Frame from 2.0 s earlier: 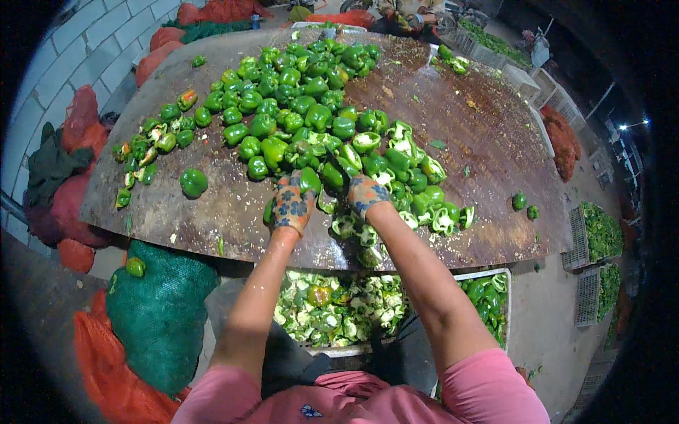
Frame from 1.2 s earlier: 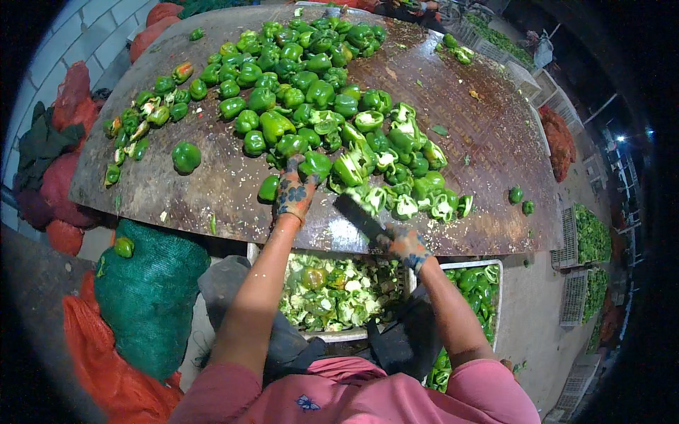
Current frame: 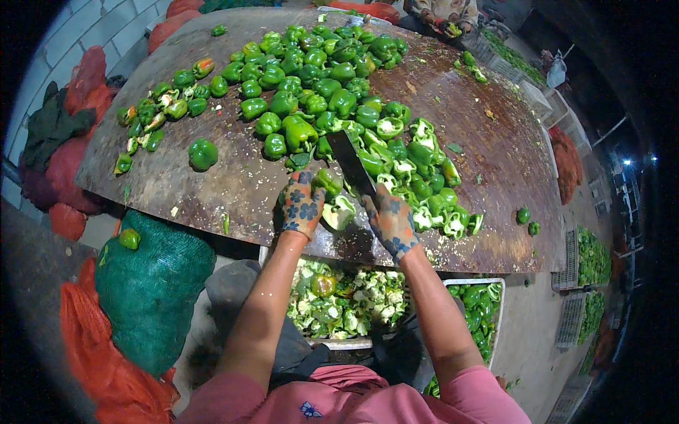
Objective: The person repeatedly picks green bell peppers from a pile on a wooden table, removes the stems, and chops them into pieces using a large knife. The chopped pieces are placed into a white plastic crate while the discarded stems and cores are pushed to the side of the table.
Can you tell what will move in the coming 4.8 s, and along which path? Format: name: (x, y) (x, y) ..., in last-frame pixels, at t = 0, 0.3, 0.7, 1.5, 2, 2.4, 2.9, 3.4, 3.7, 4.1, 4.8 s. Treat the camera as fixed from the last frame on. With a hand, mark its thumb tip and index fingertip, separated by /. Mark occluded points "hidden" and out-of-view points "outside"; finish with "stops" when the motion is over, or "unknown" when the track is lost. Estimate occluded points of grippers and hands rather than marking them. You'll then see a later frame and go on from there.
cleaver with wooden handle: (353, 167) (350, 177) (393, 235) (360, 205) (359, 200) (343, 182) (359, 184) (290, 194) (347, 176) (348, 171) (342, 181)
small green bell pepper: (285, 196) (306, 197) (349, 189) (350, 200) hidden hidden hidden hidden hidden hidden hidden
long light green bell pepper: (298, 132) (298, 132) (298, 132) (298, 132) (314, 158) (323, 197) (329, 196) (329, 196) hidden hidden hidden
green bell pepper: (275, 146) (275, 146) (275, 146) (275, 146) (275, 146) (275, 146) (266, 193) (284, 200) hidden hidden hidden
left hand: (319, 190)/(313, 169) (310, 200)/(297, 188) (343, 193)/(333, 180) (340, 200)/(333, 190) (309, 173)/(306, 144) (318, 208)/(304, 188) (276, 194)/(273, 185) (278, 200)/(274, 197) (323, 164)/(318, 152) (288, 174)/(281, 162) (287, 167)/(273, 144)
right hand: (367, 200)/(375, 201) (361, 197)/(366, 191) (394, 261)/(396, 265) (368, 231)/(375, 224) (368, 221)/(376, 218) (356, 215)/(360, 213) (359, 209)/(364, 212) (302, 221)/(307, 216) (345, 198)/(347, 201) (348, 195)/(353, 193) (337, 202)/(345, 194)

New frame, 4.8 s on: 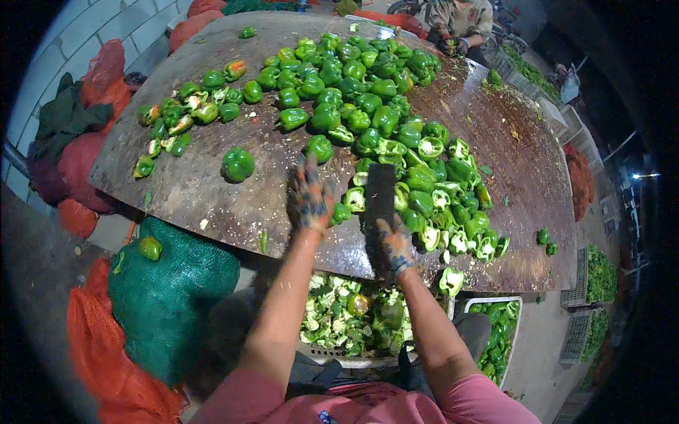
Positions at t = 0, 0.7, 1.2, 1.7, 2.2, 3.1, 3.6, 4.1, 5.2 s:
cleaver with wooden handle: (380, 199) (318, 190) (307, 234) (283, 203) (407, 174) (500, 265) stops
green bell pepper: (319, 148) (310, 202) hidden hidden hidden hidden hidden hidden hidden
round green bell pepper: (237, 164) (237, 164) (248, 174) (288, 210) hidden hidden hidden hidden hidden
light green pepper half: hidden hidden hidden hidden hidden (414, 334) (434, 372) (472, 357) hidden
green pepper half: (451, 281) (451, 281) (451, 281) (451, 281) (451, 281) (451, 281) (451, 281) (451, 281) (461, 292)
left hand: (323, 183)/(310, 158) (305, 208)/(284, 185) (256, 180)/(246, 163) (279, 207)/(259, 194) (312, 192)/(308, 186) (405, 354)/(412, 345) (424, 366)/(426, 359) (461, 356)/(460, 342) (466, 297)/(466, 290)
right hand: (374, 220)/(380, 212) (334, 220)/(337, 213) (336, 251)/(334, 238) (317, 226)/(318, 214) (420, 200)/(424, 192) (427, 323)/(408, 314) (445, 391)/(445, 354) (461, 381)/(483, 339) (468, 300)/(471, 281)

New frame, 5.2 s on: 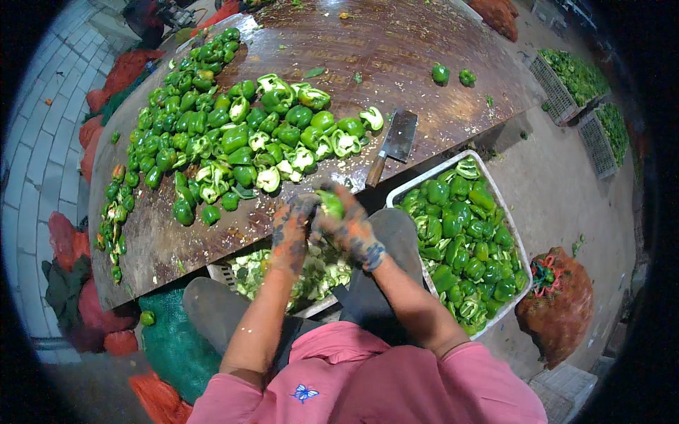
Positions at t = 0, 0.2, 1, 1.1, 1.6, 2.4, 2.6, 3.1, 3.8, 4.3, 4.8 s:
green pepper half: (330, 205) (326, 221) hidden hidden hidden hidden hidden hidden hidden hidden hidden
green pepper half: (346, 142) (346, 142) (346, 142) (346, 142) (341, 134) (349, 197) (346, 212) hidden hidden hidden hidden
green pepper half: hidden hidden hidden hidden hidden hidden hidden hidden (317, 215) (324, 252) (339, 252)
left hand: (315, 211)/(317, 203) (325, 243)/(319, 223) (329, 228)/(321, 209) (327, 192)/(333, 175) (346, 148)/(344, 138) (348, 215)/(334, 192) (347, 220)/(334, 199) (341, 229)/(344, 213) (313, 239)/(307, 224) (315, 253)/(323, 249) (334, 267)/(343, 242)
right hand: (324, 212)/(324, 189) (326, 217)/(317, 201) (429, 174)/(435, 165) (443, 200)/(454, 187) (350, 156)/(345, 129) (352, 197)/(348, 184) (339, 221)/(334, 204) (426, 198)/(430, 188) (332, 201)/(317, 191) (331, 230)/(319, 225) (351, 252)/(336, 229)

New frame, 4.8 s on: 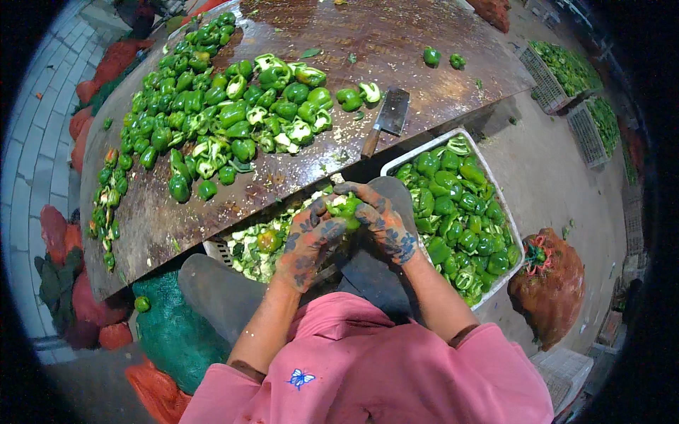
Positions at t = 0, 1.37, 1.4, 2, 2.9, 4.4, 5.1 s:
green pepper half: (349, 99) (349, 99) (349, 99) (349, 99) (349, 99) (391, 210) (392, 188)
left hand: (340, 222)/(348, 200) (415, 201)/(418, 187) (404, 189)/(406, 175) (375, 99)/(368, 89) (354, 187)/(341, 172) (400, 219)/(408, 192) (397, 205)/(388, 180)
right hand: (357, 207)/(340, 189) (477, 265)/(489, 256) (474, 273)/(485, 264) (418, 131)/(415, 123) (469, 175)/(482, 166) (406, 186)/(398, 175) (399, 173)/(386, 169)

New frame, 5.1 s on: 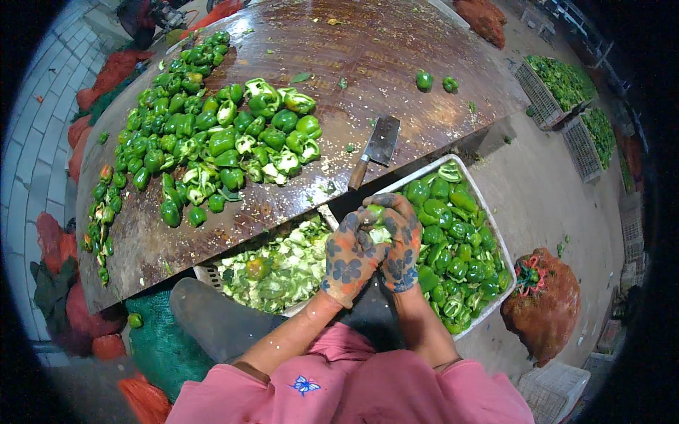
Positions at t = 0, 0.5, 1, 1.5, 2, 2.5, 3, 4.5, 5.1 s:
green pepper half: (377, 224) (358, 248) (383, 204) hidden hidden hidden hidden hidden hidden
green pepper half: hidden hidden hidden (289, 141) (324, 195) (348, 239) (380, 202) hidden hidden
green pepper half: hidden hidden hidden hidden hidden hidden hidden (294, 163) (374, 256)
left hand: (379, 243)/(371, 218) (369, 260)/(355, 233) (360, 212)/(348, 214) (298, 148)/(296, 128) (317, 214)/(323, 188) (347, 247)/(346, 234) (293, 197)/(289, 192) (299, 174)/(293, 158) (366, 262)/(372, 246)
right hand: (380, 214)/(368, 209) (354, 234)/(348, 224) (388, 176)/(389, 173) (432, 181)/(444, 165) (333, 182)/(320, 172) (339, 227)/(338, 208) (378, 190)/(380, 180) (433, 182)/(443, 170) (373, 248)/(373, 230)

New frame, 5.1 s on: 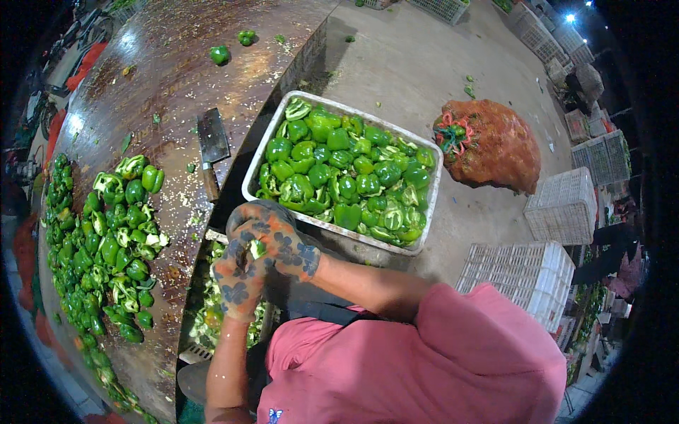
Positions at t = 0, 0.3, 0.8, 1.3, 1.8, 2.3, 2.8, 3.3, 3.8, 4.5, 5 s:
green pepper half: (257, 249) (306, 198) (321, 188) hidden hidden hidden hidden hidden hidden hidden hidden
large green pepper half: (153, 178) (153, 178) (153, 178) (148, 181) (197, 184) (263, 210) (319, 241) hidden hidden hidden hidden
green pepper half: hidden hidden (129, 168) (129, 168) (129, 168) (129, 168) (129, 168) (129, 168) (140, 160) (249, 225) hidden
left hand: (259, 257)/(252, 240) (309, 217)/(295, 193) (320, 202)/(312, 190) (164, 188)/(147, 181) (201, 198)/(184, 191) (252, 220)/(245, 202) (307, 232)/(313, 209) (198, 267)/(185, 255) (156, 159)/(151, 151) (251, 230)/(232, 208) (208, 281)/(190, 274)
right hand: (245, 247)/(235, 231) (304, 183)/(296, 177) (313, 181)/(307, 174) (363, 191)/(370, 171) (210, 166)/(201, 156) (268, 178)/(247, 170) (291, 223)/(275, 199) (341, 118)/(339, 105) (312, 138)/(310, 122) (251, 235)/(223, 202) (409, 148)/(419, 137)

